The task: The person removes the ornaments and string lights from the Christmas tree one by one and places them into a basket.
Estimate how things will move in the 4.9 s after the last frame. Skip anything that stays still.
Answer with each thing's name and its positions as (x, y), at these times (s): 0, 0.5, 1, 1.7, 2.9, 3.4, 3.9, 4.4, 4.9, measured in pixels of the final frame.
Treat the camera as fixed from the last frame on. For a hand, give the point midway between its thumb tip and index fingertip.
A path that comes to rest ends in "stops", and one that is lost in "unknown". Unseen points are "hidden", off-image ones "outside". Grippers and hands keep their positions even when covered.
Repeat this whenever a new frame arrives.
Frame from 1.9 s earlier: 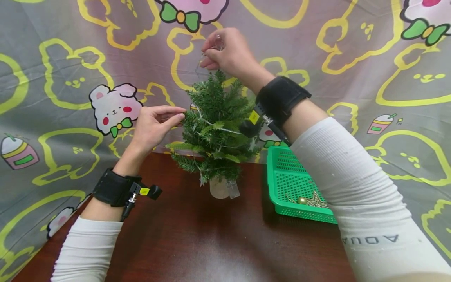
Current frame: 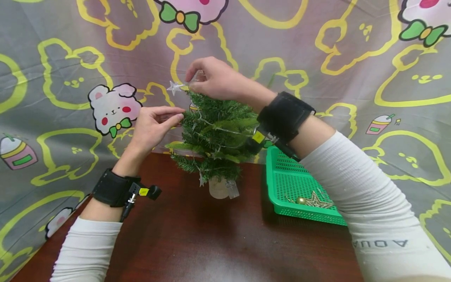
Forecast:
right hand: (187, 82) (185, 79) (173, 79) (174, 81) (178, 78) (192, 77) (199, 79) (200, 82) (212, 83)

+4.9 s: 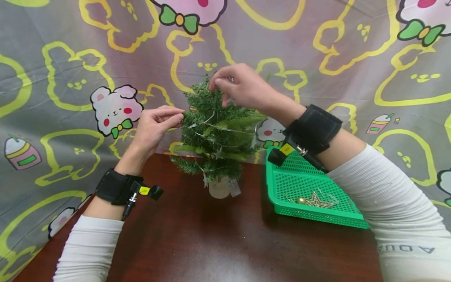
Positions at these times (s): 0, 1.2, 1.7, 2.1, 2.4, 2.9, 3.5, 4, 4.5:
star string lights: (214, 127) (215, 124) (215, 123) (214, 122) (215, 118) (229, 113) (244, 134) (249, 136) (256, 132)
right hand: (211, 86) (214, 113) (212, 112) (213, 113) (217, 110) (236, 103) (236, 119) (253, 126) (270, 118)

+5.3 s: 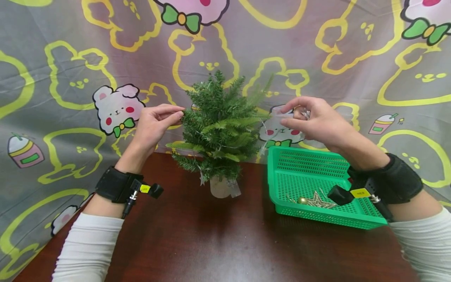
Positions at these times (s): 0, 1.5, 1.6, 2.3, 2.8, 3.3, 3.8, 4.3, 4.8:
left hand: (182, 111) (182, 111) (182, 111) (182, 110) (181, 107) (182, 106) (176, 98) (198, 120) (203, 126)
right hand: (279, 118) (287, 135) (288, 135) (284, 138) (276, 132) (279, 128) (274, 128) (273, 129) (272, 123)

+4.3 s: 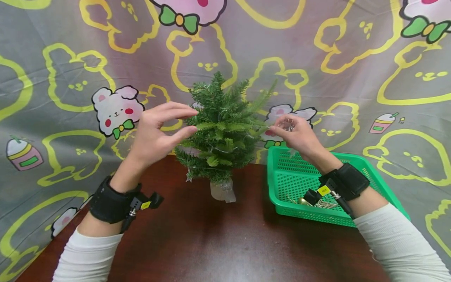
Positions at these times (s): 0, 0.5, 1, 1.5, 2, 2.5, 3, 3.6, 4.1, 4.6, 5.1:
star string lights: (266, 129) (267, 124) (266, 123) (264, 124) (259, 125) (257, 126) (259, 127) (261, 126) (264, 124) stops
left hand: (196, 121) (201, 127) (192, 121) (183, 116) (179, 115) (176, 113) (175, 112) (174, 110) (172, 108) (172, 106) (172, 103)
right hand: (272, 129) (271, 124) (275, 121) (275, 127) (272, 120) (275, 120) (273, 122) (273, 113) (279, 110) (279, 116) (274, 117)

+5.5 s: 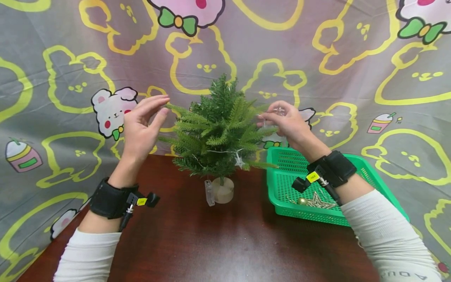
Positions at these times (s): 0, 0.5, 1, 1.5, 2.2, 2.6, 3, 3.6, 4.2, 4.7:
left hand: (167, 104) (185, 123) (181, 121) (175, 118) (174, 115) (173, 114) (172, 113) (171, 110) (170, 105) (170, 114)
right hand: (264, 114) (260, 116) (262, 121) (267, 127) (271, 126) (270, 125) (271, 122) (273, 125) (270, 123) (275, 123)

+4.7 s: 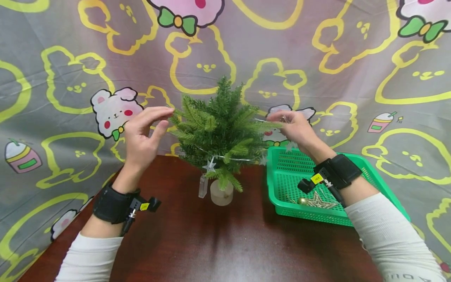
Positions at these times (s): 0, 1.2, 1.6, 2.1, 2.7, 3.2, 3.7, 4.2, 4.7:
star string lights: (265, 125) (264, 126) (265, 127) (265, 128) (263, 132) stops
left hand: (170, 114) (182, 132) (179, 130) (178, 128) (177, 125) (177, 124) (177, 123) (176, 122) (166, 121)
right hand: (275, 123) (269, 121) (267, 119) (270, 121) (265, 124) stops

